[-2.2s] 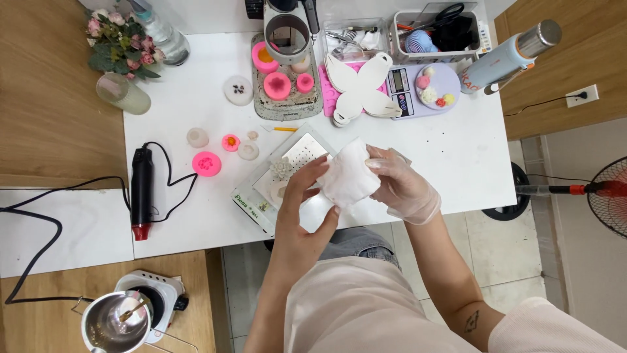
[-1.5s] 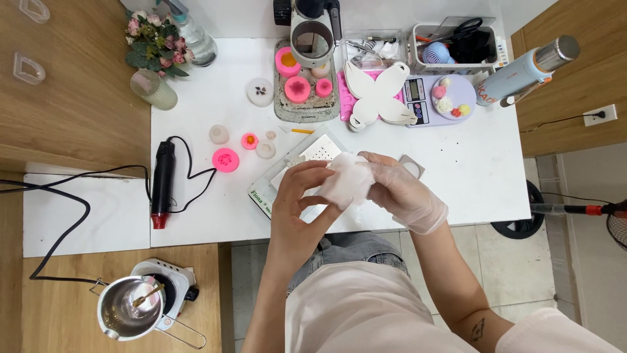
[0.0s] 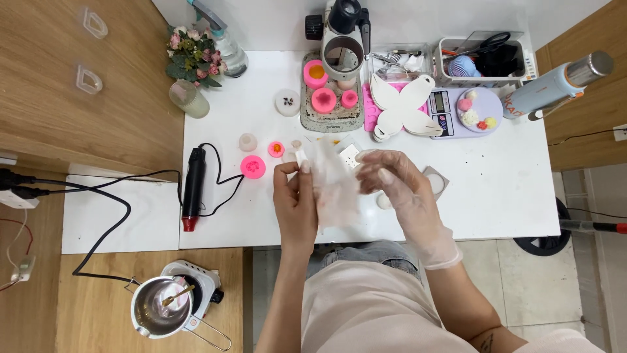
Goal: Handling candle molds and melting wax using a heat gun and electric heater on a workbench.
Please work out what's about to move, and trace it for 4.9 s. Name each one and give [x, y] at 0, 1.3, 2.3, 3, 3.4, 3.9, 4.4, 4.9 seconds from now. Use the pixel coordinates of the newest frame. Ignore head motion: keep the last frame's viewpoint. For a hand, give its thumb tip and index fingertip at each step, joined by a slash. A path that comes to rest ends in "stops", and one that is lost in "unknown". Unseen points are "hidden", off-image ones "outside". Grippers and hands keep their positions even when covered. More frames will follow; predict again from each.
white paper tissue: [333, 186] [320, 219] [219, 334] [153, 351] [159, 352] outside outside outside
black heat gun with red nozzle: [193, 187] [193, 187] [177, 194] [114, 194] [172, 219] [218, 215] [224, 219] [222, 222]
gold stirring spoon: [177, 295] [177, 295] [177, 295] [177, 295] [148, 310] [134, 336] [148, 327] [153, 323]
left hand: [305, 170]/[311, 172] [305, 209]/[292, 191] [210, 331]/[206, 335] [151, 330]/[140, 334] [173, 313]/[161, 305] [174, 345]/[156, 348] outside/[194, 341] [179, 351]/[198, 340]
right hand: [377, 176]/[365, 158] [340, 191]/[323, 170] [165, 165]/[177, 171] [87, 139]/[103, 150] [168, 166]/[170, 177] [232, 173]/[220, 191] [238, 183]/[227, 196] [240, 186]/[224, 199]

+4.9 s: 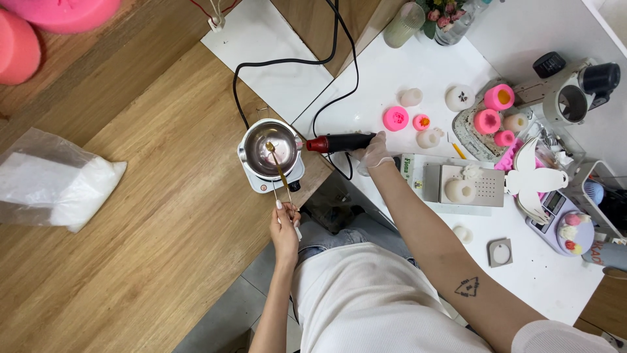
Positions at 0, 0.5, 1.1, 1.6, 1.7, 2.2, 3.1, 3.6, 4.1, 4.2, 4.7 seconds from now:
black heat gun with red nozzle: [344, 143] [341, 138] [341, 136] [342, 136] [342, 136] [342, 134] [341, 133] [342, 133] [343, 132] [344, 131] [352, 123]
right hand: [384, 132]/[361, 129] [384, 126]/[360, 125] [386, 122]/[363, 123] [386, 122]/[363, 124] [387, 122]/[364, 124] [386, 121]/[362, 122] [388, 119]/[363, 121] [386, 118]/[363, 121] [387, 118]/[365, 121] [386, 117]/[365, 120] [410, 97]/[387, 103]

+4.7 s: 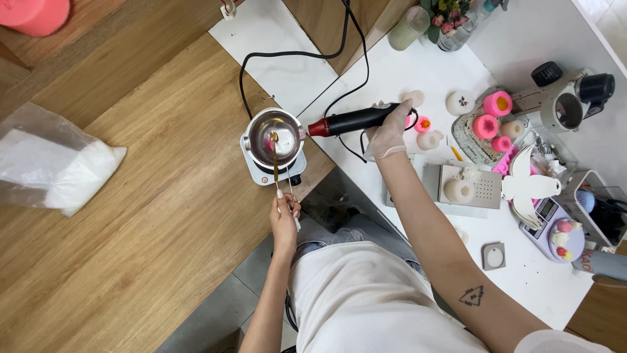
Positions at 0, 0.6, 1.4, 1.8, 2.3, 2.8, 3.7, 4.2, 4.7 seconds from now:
white paper tissue: [297, 224] [298, 222] [299, 221] [300, 220] [301, 219] [305, 214] [310, 216] [293, 219] [286, 225]
black heat gun with red nozzle: [355, 121] [359, 115] [359, 111] [358, 110] [357, 110] [352, 101] [335, 99] [345, 106] [368, 103]
steel melting pot with wire handle: [274, 137] [275, 136] [276, 135] [276, 135] [278, 135] [281, 135] [280, 137] [280, 149] [280, 149]
left hand: [279, 192]/[294, 201] [279, 192]/[295, 200] [281, 191]/[297, 199] [281, 190]/[297, 198] [283, 190]/[298, 197] [289, 190]/[302, 197] [291, 191]/[305, 195] [293, 204]/[290, 207] [286, 221]/[270, 216]
right hand: [413, 99]/[390, 103] [419, 86]/[398, 93] [420, 79]/[401, 85] [421, 78]/[402, 85] [420, 75]/[403, 82] [390, 66]/[378, 64] [358, 68]/[348, 62] [368, 70]/[355, 62] [406, 61]/[390, 56]

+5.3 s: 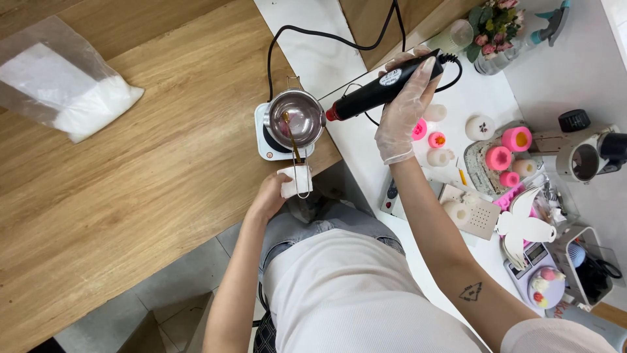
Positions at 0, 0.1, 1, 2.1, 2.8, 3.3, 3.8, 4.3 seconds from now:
black heat gun with red nozzle: [380, 90] [378, 88] [368, 87] [314, 84] stops
left hand: [288, 177]/[297, 168] [289, 173]/[303, 166] [292, 176]/[310, 169] [300, 168]/[313, 174] stops
right hand: [431, 63]/[418, 52] [429, 62]/[416, 50] [415, 61]/[407, 47] [324, 67]/[321, 45] [318, 66]/[316, 45] stops

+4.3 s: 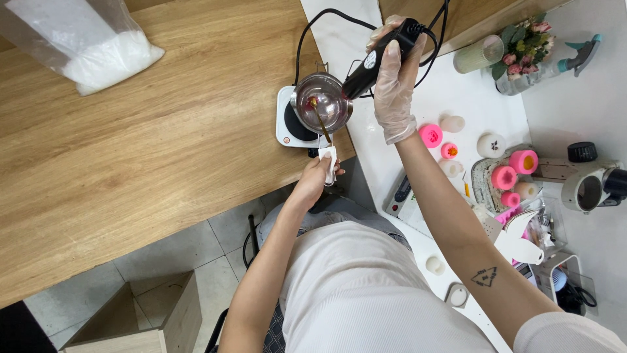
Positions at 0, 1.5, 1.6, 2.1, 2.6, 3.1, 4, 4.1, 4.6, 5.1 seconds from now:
black heat gun with red nozzle: [378, 61] [378, 68] [378, 68] [377, 70] [376, 69] [373, 71] [365, 74] stops
right hand: [390, 45]/[392, 26] [391, 45]/[386, 29] [392, 47]/[388, 29] [391, 48]/[385, 33] [389, 48]/[385, 32] [391, 45]/[379, 36] [376, 50]/[365, 41] [376, 50]/[366, 41] [378, 47]/[366, 38] [373, 50]/[364, 39]

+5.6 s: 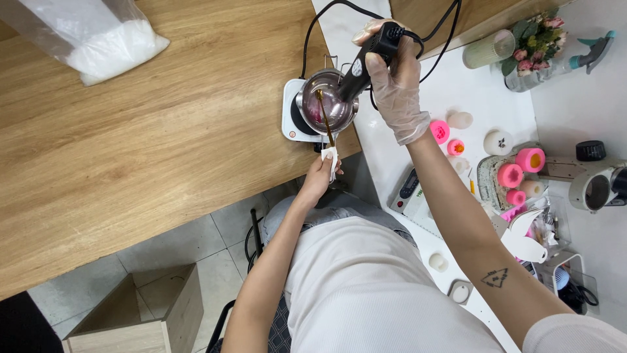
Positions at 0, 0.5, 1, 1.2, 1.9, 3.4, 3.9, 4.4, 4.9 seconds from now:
white paper tissue: [330, 161] [329, 159] [326, 162] [328, 161] [328, 160] [301, 151] [304, 150] [308, 156] [309, 158]
black heat gun with red nozzle: [367, 65] [374, 57] [376, 63] [376, 64] [373, 59] [388, 57] [385, 61] [393, 56] [396, 51]
left hand: [329, 154]/[339, 162] [328, 151]/[339, 161] [328, 153]/[336, 164] [328, 153]/[337, 163] [330, 152]/[337, 164] [307, 145]/[309, 157] [309, 143]/[312, 154] [311, 149]/[315, 161] [313, 152]/[319, 162]
right hand: [367, 59]/[373, 35] [377, 55]/[395, 30] [405, 46]/[409, 37] [405, 44]/[405, 39] [392, 33]/[391, 31] [412, 21]/[402, 25] [402, 25]/[397, 30] [391, 34]/[397, 22] [391, 40]/[407, 18]

